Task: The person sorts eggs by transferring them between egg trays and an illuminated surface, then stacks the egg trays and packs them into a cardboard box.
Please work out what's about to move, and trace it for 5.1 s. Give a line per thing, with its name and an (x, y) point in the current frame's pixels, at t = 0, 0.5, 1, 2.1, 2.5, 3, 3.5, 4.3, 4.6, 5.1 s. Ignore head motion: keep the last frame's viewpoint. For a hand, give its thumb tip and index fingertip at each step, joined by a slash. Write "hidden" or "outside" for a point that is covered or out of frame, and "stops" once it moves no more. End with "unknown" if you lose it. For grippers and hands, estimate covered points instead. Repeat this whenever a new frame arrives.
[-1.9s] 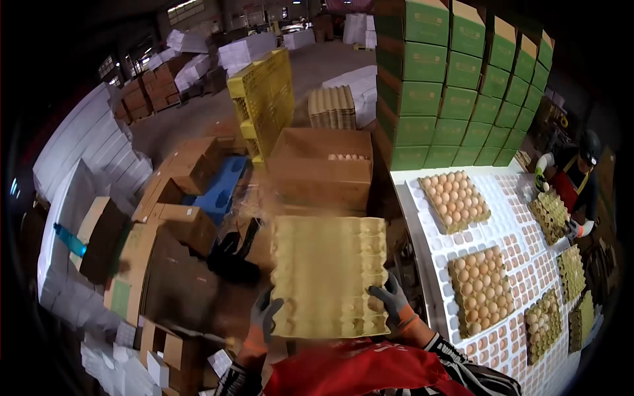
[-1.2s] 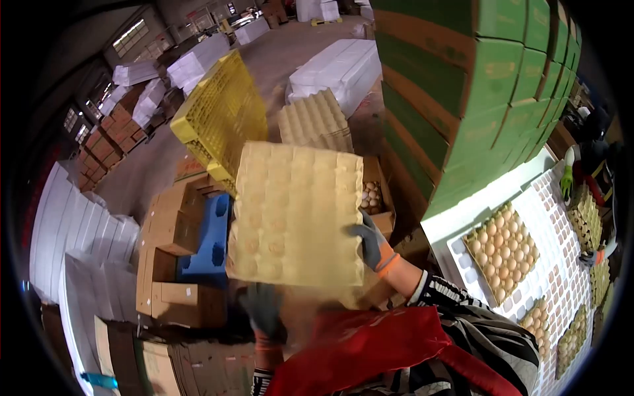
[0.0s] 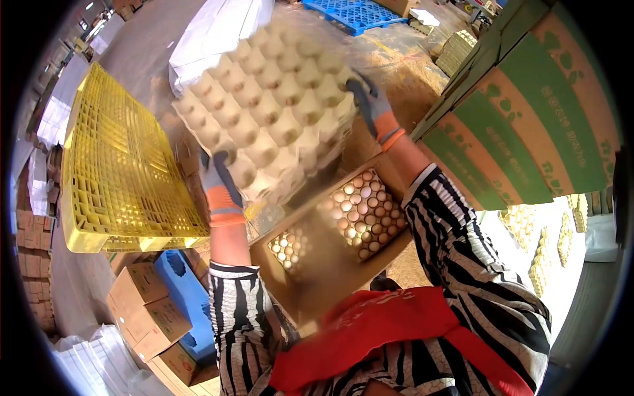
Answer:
empty pulp egg tray: (267, 111) (272, 123) (268, 133) (343, 115) (343, 115) hidden hidden hidden hidden hidden
yellow-green pulp egg tray: (519, 224) (519, 224) (519, 224) (519, 224) (519, 224) (522, 211) (503, 205) (544, 232) (548, 263) (545, 263)
stained egg: hidden hidden hidden hidden hidden (529, 195) (529, 195) (553, 238) (560, 252) (558, 253)
left hand: (222, 153)/(222, 143) (223, 136)/(201, 124) (247, 79)/(238, 74) (465, 275)/(467, 266) (527, 273)/(526, 266) (537, 212)/(536, 198) (495, 186)/(487, 186) (547, 221)/(543, 214) (554, 250)/(550, 246) (550, 275)/(556, 268)
right hand: (350, 87)/(346, 75) (321, 80)/(327, 59) (279, 74)/(277, 57) (495, 307)/(496, 294) (518, 318)/(519, 312) (551, 297)/(551, 292) (536, 231)/(534, 223) (562, 251)/(559, 247) (561, 273)/(557, 272) (557, 287)/(561, 279)

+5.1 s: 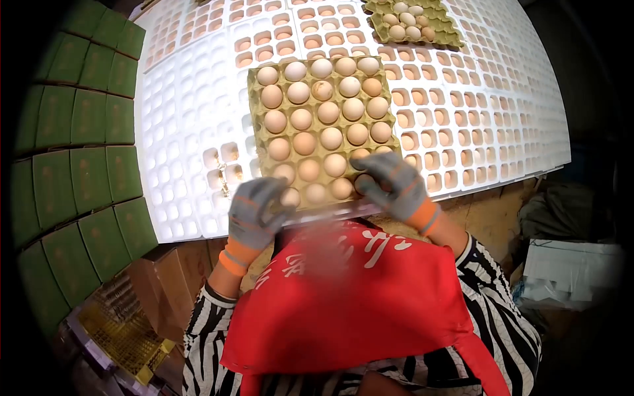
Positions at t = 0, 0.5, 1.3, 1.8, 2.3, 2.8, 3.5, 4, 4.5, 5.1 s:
handful of eggs: (287, 188) (247, 192) (278, 146) (132, 169) (138, 150) (198, 45) (189, 52) hidden hidden hidden
handful of eggs: (361, 163) (351, 166) (313, 131) (290, 114) (212, 60) (225, 35) (213, 41) stops
handful of eggs: hidden hidden hidden hidden hidden hidden hidden (296, 115) (297, 91) (294, 68)
left hand: (280, 204)/(278, 178) (256, 195)/(255, 177) (274, 164)/(270, 143) (127, 164)/(134, 162) (136, 143)/(142, 136) (194, 47)/(189, 40) (174, 54)/(173, 47) (271, 129)/(277, 106) (276, 108)/(274, 80) (270, 83)/(265, 65)
right hand: (365, 182)/(359, 157) (344, 174)/(338, 160) (314, 152)/(305, 134) (281, 128)/(288, 104) (196, 68)/(206, 50) (216, 35)/(221, 25) outside (299, 127)/(295, 101) (304, 101)/(298, 76) (296, 75)/(300, 59)

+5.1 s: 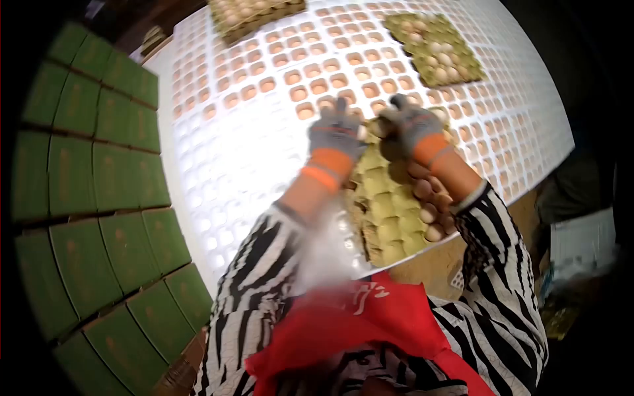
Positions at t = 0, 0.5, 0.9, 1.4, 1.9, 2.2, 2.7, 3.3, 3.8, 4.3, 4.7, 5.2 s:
handful of eggs: (357, 131) (217, 157) (204, 130) (200, 137) (200, 137) hidden hidden hidden hidden hidden hidden hidden
handful of eggs: (384, 127) (252, 129) (223, 118) (250, 96) (246, 110) hidden hidden hidden hidden hidden hidden hidden
handful of eggs: hidden hidden hidden hidden hidden hidden (432, 231) (421, 202) (409, 181) (274, 181) (200, 153) (179, 163)
handful of eggs: hidden hidden hidden hidden hidden hidden (454, 231) (451, 206) (453, 191) (423, 165) (223, 138) (253, 114)
left hand: (362, 142)/(352, 123) (193, 149)/(212, 148) (202, 137)/(193, 127) (170, 134)/(167, 127) (180, 137)/(163, 139) (184, 138)/(172, 135) (428, 256)/(440, 233) (442, 226)/(443, 207) (430, 204)/(421, 174) (285, 191)/(265, 176) (199, 160)/(190, 152) (172, 156)/(167, 147)
right hand: (388, 134)/(388, 116) (245, 124)/(252, 122) (226, 122)/(224, 109) (246, 86)/(245, 81) (255, 106)/(251, 90) (284, 178)/(278, 147) (456, 239)/(455, 226) (453, 217)/(454, 198) (459, 196)/(457, 173) (432, 169)/(426, 147) (226, 145)/(229, 131) (251, 109)/(250, 97)

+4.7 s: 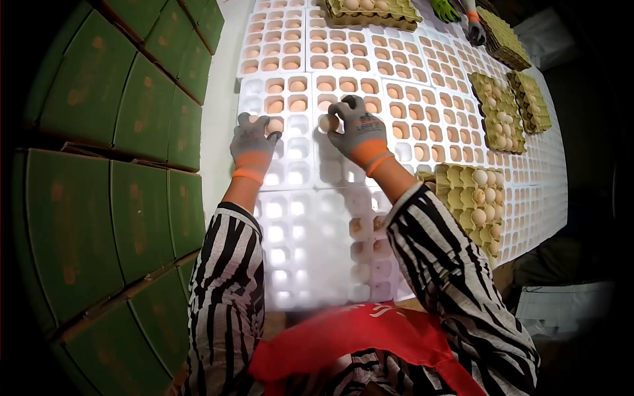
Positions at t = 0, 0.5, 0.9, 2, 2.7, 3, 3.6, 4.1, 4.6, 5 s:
handful of eggs: (268, 125) (243, 127) (256, 128) hidden hidden hidden hidden hidden hidden hidden
handful of eggs: (330, 123) (366, 113) (368, 126) hidden hidden hidden hidden hidden hidden hidden
handful of eggs: hidden hidden hidden (399, 170) (415, 146) (450, 165) (290, 146) (283, 144) (283, 144) hidden
handful of eggs: hidden hidden hidden (495, 247) (497, 231) (525, 233) (332, 148) (350, 148) (350, 148) hidden
handful of eggs: hidden hidden hidden hidden hidden hidden hidden hidden (507, 210) (524, 220)
left hand: (272, 133)/(263, 119) (247, 114)/(239, 100) (309, 124)/(309, 111) (502, 219)/(499, 206) (491, 200)/(491, 191) (502, 202)/(499, 187) (296, 155)/(287, 138) (253, 148)/(255, 136) (333, 142)/(328, 123) (485, 189)/(487, 172)
right hand: (332, 132)/(337, 118) (367, 106)/(367, 94) (384, 141)/(388, 119) (501, 259)/(505, 245) (502, 241)/(508, 225) (530, 235)/(527, 221) (333, 152)/(334, 136) (369, 143)/(366, 126) (499, 213)/(514, 202) (523, 216)/(524, 205)

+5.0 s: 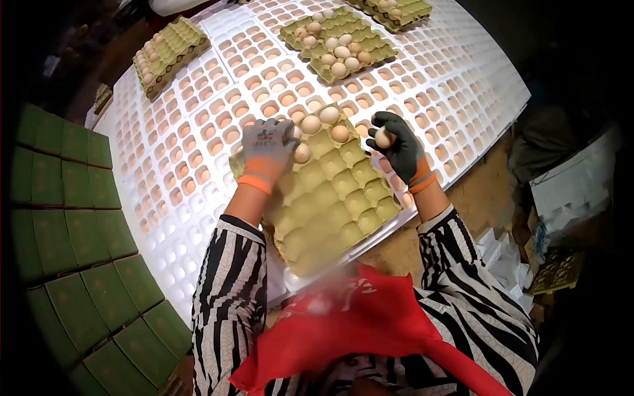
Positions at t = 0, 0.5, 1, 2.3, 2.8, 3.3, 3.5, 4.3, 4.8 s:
handful of eggs: (293, 134) (274, 124) (246, 145) (183, 207) (183, 205) (201, 195) hidden hidden hidden
handful of eggs: (383, 138) (376, 107) (340, 117) (197, 164) (202, 195) (222, 183) hidden hidden hidden
stained egg: (302, 153) (302, 153) (302, 153) (302, 153) (302, 153) (295, 150) (343, 95) (370, 39) (371, 53)
left hand: (294, 144)/(289, 125) (277, 110)/(277, 101) (247, 155)/(243, 137) (191, 208)/(177, 200) (189, 200)/(180, 188) (228, 208)/(217, 196) (260, 226)/(240, 212) (288, 231)/(258, 215) (298, 250)/(268, 233)
right hand: (375, 136)/(373, 120) (374, 113)/(362, 93) (338, 132)/(332, 101) (196, 168)/(197, 161) (206, 190)/(195, 180) (303, 162)/(292, 141) (335, 105)/(330, 95) (367, 40)/(375, 29) (378, 184)/(377, 159)

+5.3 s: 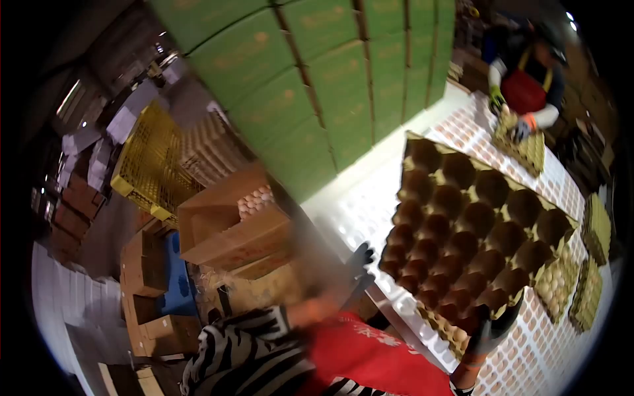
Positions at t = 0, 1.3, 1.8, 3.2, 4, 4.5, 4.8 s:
yellow-green pulp egg tray: (466, 233) (209, 138) (202, 134) hidden hidden hidden hidden
handful of eggs: hidden hidden hidden (438, 307) (450, 287) (464, 265) (443, 231)
handful of eggs: hidden hidden hidden (454, 328) (467, 305) (475, 284) (481, 281)
left hand: (372, 273)/(366, 246) (185, 158)/(184, 156) (177, 148)/(177, 151) (422, 313)/(440, 304) (446, 288)/(457, 274) (451, 284)/(462, 272) (442, 239)/(447, 223)
right hand: (485, 312)/(516, 290) (233, 239)/(245, 224) (233, 235)/(245, 222) (444, 332)/(455, 324) (466, 308)/(474, 296) (467, 296)/(474, 284) (470, 282)/(483, 277)

